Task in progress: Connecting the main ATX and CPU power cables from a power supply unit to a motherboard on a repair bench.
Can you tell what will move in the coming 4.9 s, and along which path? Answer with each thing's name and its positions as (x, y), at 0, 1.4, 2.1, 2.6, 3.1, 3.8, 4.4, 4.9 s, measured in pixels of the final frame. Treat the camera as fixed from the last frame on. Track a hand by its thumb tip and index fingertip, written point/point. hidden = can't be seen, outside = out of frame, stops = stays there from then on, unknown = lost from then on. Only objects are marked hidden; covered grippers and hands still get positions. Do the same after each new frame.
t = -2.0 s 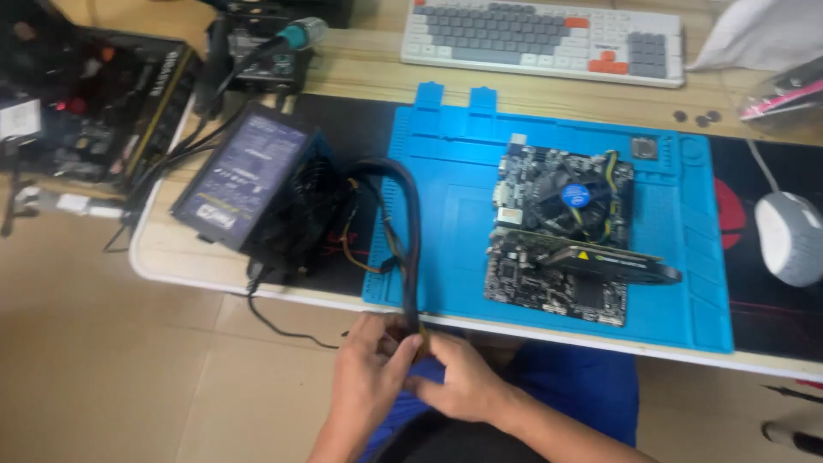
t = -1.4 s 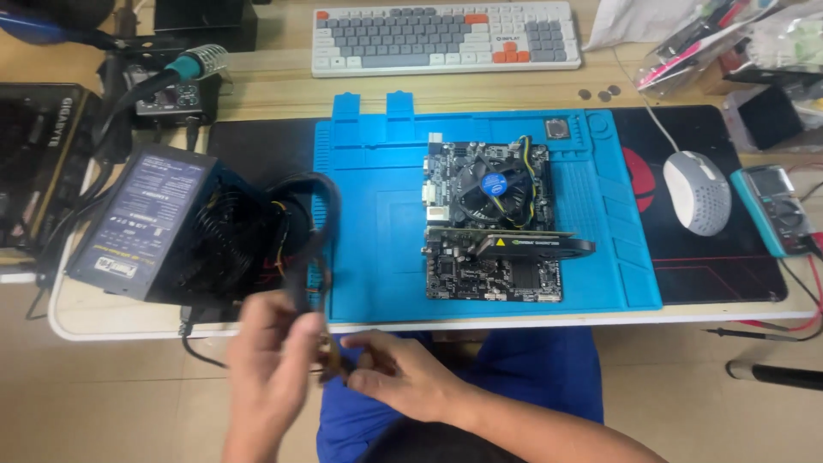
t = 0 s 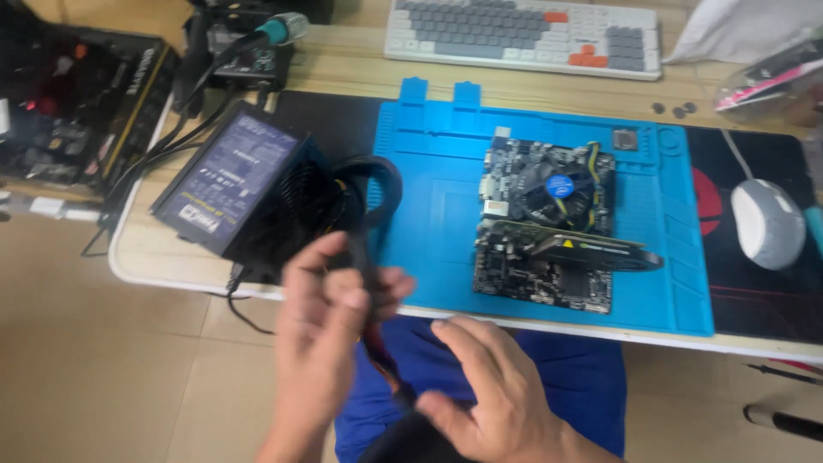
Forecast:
black sleeved ATX power cable: (361, 251) (470, 146) (498, 150) (503, 111) (514, 107) (528, 93) (531, 103) (529, 88)
left hand: (357, 291)/(343, 244) (503, 250)/(496, 238) (473, 179)/(480, 140) (486, 126)/(493, 106) (501, 127)/(508, 109) (511, 115)/(525, 88) (512, 118)/(530, 98) (506, 101)/(527, 80)
right hand: (426, 400)/(440, 328) (617, 132)/(618, 130) (620, 172)/(624, 163) (613, 171)/(619, 163) (641, 140)/(640, 121) (666, 148)/(643, 124) (630, 186)/(614, 192) (599, 198)/(591, 186)

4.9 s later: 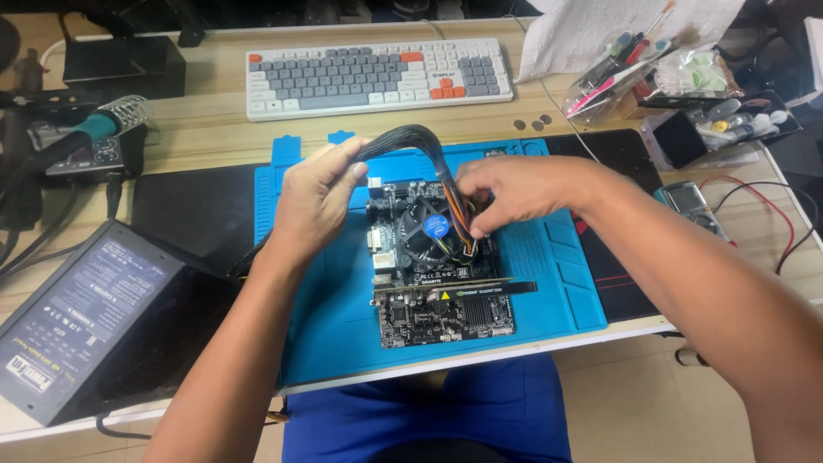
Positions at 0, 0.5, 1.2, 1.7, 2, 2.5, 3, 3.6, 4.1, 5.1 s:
black sleeved ATX power cable: (379, 144) (379, 135) (413, 173) (411, 186) (412, 184) (418, 181) (416, 187) (409, 173) (391, 158) (394, 137)
left hand: (359, 162)/(374, 138) (359, 161)/(372, 137) (390, 187)/(401, 169) (399, 196)/(407, 176) (400, 190)/(409, 172) (401, 190)/(410, 172) (404, 194)/(404, 181) (397, 187)/(394, 185) (374, 179)/(368, 172) (372, 153)/(371, 160)
right hand: (473, 233)/(466, 221) (465, 232)/(460, 231) (513, 187)/(523, 175) (490, 198)/(498, 184) (488, 204)/(499, 194) (488, 208)/(498, 190) (484, 214)/(491, 200) (496, 337)/(509, 312) (517, 312)/(523, 286) (437, 129)/(432, 147)

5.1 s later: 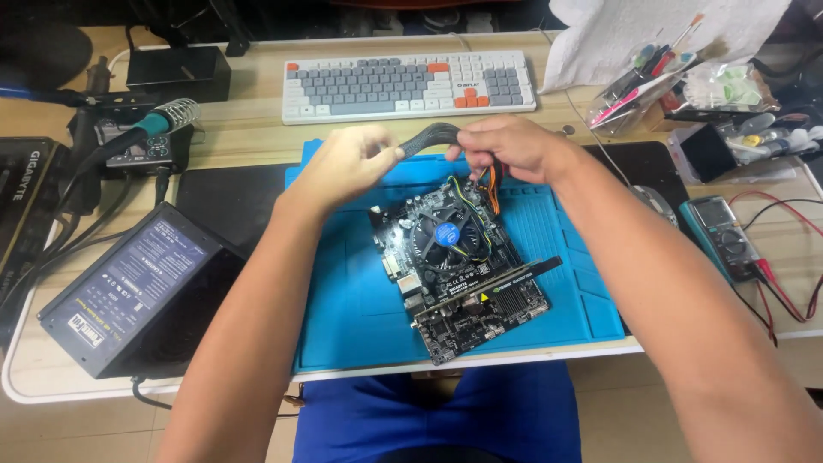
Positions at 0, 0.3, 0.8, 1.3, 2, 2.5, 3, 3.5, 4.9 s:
black sleeved ATX power cable: (418, 141) (418, 150) (420, 162) (421, 150) (403, 157) (395, 157) (392, 161) (378, 175) (297, 226)
yellow and black CPU power cable: (275, 270) (275, 270) (275, 270) (275, 270) (275, 270) (275, 270) (275, 270) (283, 327) (342, 308)
motherboard with CPU fan and graphics card: (460, 266) (460, 266) (460, 266) (460, 266) (450, 267) (440, 264) stops
left hand: (396, 155)/(395, 163) (399, 158)/(403, 157) (408, 167)/(404, 165) (399, 191)/(407, 169) (376, 210)/(369, 198) (351, 210)/(344, 162) (356, 205)/(362, 197) (313, 379)/(324, 370) (133, 345)/outside
right hand: (459, 136)/(454, 153) (448, 155)/(444, 136) (441, 158)/(455, 158) (497, 151)/(487, 131) (513, 330)/(520, 293) (525, 328)/(522, 291) (537, 265)/(526, 253) (481, 215)/(482, 195) (320, 352)/(284, 309)

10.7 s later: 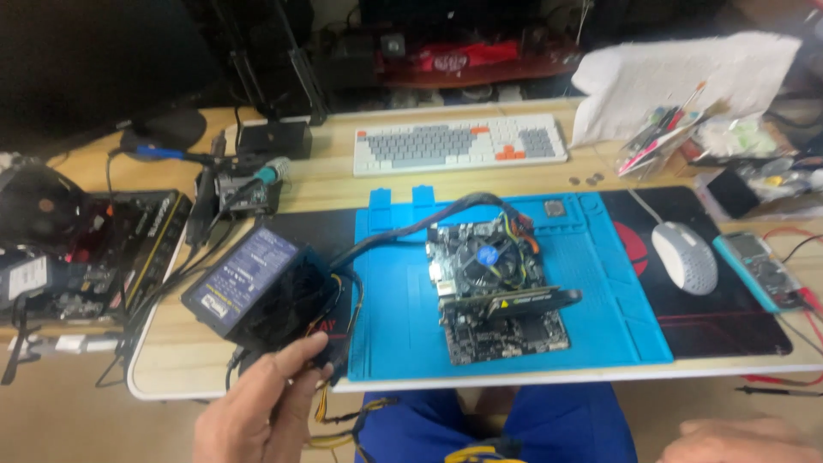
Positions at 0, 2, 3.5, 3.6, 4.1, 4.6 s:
yellow and black CPU power cable: (350, 412) (350, 412) (381, 336) (343, 325) (361, 241) (432, 195)
left hand: (323, 376)/(326, 342) outside (363, 255)/(393, 259) (316, 226)/(347, 232) (349, 163)/(332, 191) (415, 152)/(410, 162)

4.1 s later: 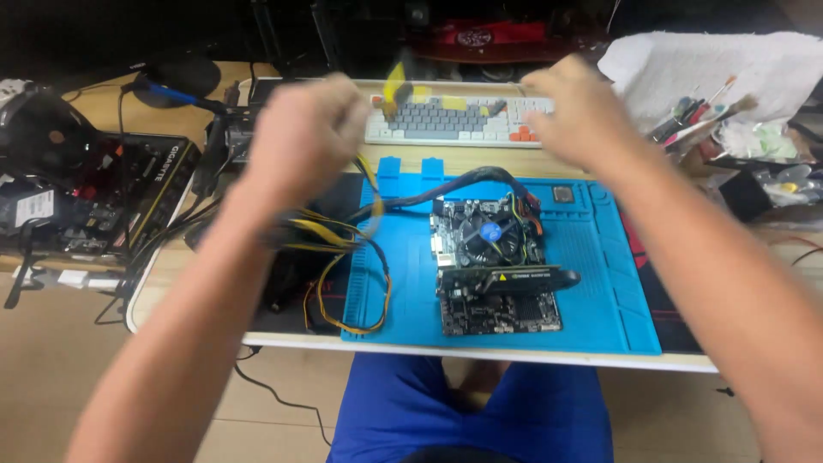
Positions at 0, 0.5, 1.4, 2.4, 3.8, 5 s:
yellow and black CPU power cable: (366, 186) (441, 153) (457, 156) (393, 111) (413, 94) (350, 173)
left hand: (362, 107)/(343, 132) (428, 109)/(422, 120) (473, 90)/(474, 109) (466, 58)/(470, 76) (395, 85)/(378, 84) (437, 155)/(410, 120)
right hand: (525, 115)/(525, 77) (459, 177)/(465, 177) (488, 95)/(485, 75) (494, 46)/(499, 29) (431, 132)/(423, 139) (446, 133)/(434, 111)

